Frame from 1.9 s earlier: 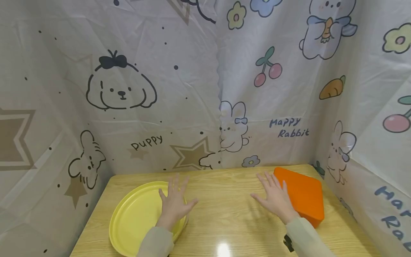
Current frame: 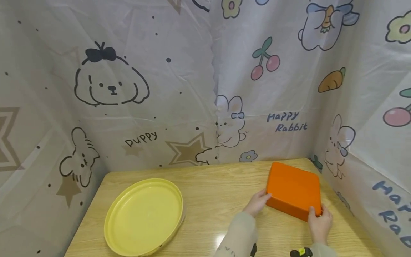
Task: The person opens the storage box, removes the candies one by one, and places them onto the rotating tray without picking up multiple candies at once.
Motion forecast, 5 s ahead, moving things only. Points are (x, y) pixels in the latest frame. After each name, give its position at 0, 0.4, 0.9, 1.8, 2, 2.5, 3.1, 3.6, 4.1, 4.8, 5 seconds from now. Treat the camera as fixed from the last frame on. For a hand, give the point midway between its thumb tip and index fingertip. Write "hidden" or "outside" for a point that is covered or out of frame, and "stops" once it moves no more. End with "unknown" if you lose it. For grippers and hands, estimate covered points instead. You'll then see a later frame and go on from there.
orange square box lid: (294, 186) (294, 187) (291, 187) (273, 190) (269, 191) (254, 194) (237, 199) (230, 203) (224, 208) stops
orange square storage box base: (289, 208) (289, 208) (286, 209) (272, 215) (268, 216) (254, 220) (238, 227) (231, 232) (225, 238) stops
left hand: (264, 188) (265, 189) (262, 192) (245, 196) (240, 199) (227, 205) (212, 214) (202, 220) (194, 225) (191, 228) (191, 223)
right hand: (310, 204) (310, 204) (308, 204) (291, 204) (286, 203) (273, 205) (257, 207) (249, 212) (242, 217) (239, 219) (241, 215)

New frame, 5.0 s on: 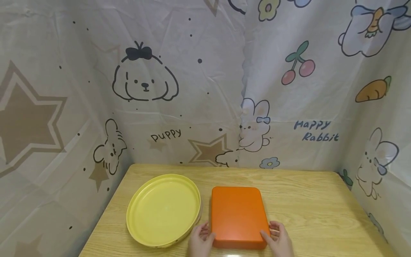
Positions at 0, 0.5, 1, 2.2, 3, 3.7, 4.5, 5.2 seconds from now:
orange square box lid: (239, 213) (239, 213) (240, 213) (239, 213) (240, 211) (241, 212) (243, 212) (264, 213)
left hand: (208, 223) (208, 193) (211, 194) (211, 193) (210, 191) (211, 192) (213, 192) (231, 192)
right hand: (259, 221) (258, 195) (252, 195) (252, 195) (253, 193) (253, 195) (255, 197) (276, 198)

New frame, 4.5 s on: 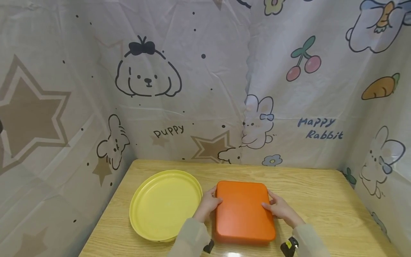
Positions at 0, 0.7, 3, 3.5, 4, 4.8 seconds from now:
orange square box lid: (245, 209) (266, 210) hidden hidden (301, 228) (301, 228)
left hand: (215, 189) (233, 189) unknown
right hand: (257, 194) (278, 196) unknown

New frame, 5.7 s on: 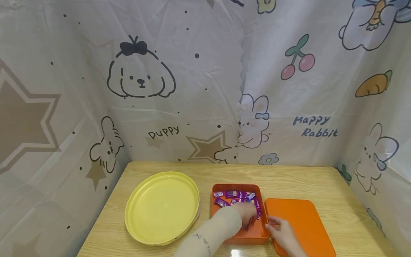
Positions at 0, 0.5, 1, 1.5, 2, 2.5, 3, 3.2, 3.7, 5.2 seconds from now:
purple wrapped candy: (247, 224) (248, 222) (248, 220) (248, 218) (230, 190) (191, 178) (180, 185) (180, 186) stops

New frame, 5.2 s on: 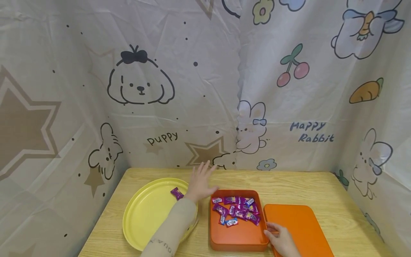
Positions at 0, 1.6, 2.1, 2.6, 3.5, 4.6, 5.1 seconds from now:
purple candy with blue-white label: (232, 222) hidden hidden hidden (207, 189) hidden hidden

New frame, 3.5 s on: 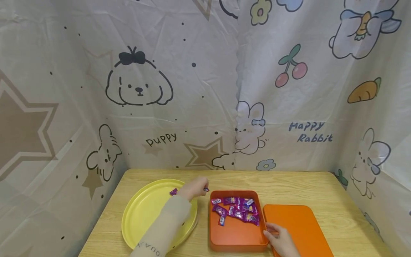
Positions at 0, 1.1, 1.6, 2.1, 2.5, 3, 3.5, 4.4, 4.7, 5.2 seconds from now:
purple candy with blue-white label: (206, 190) hidden hidden (165, 195) (163, 196) stops

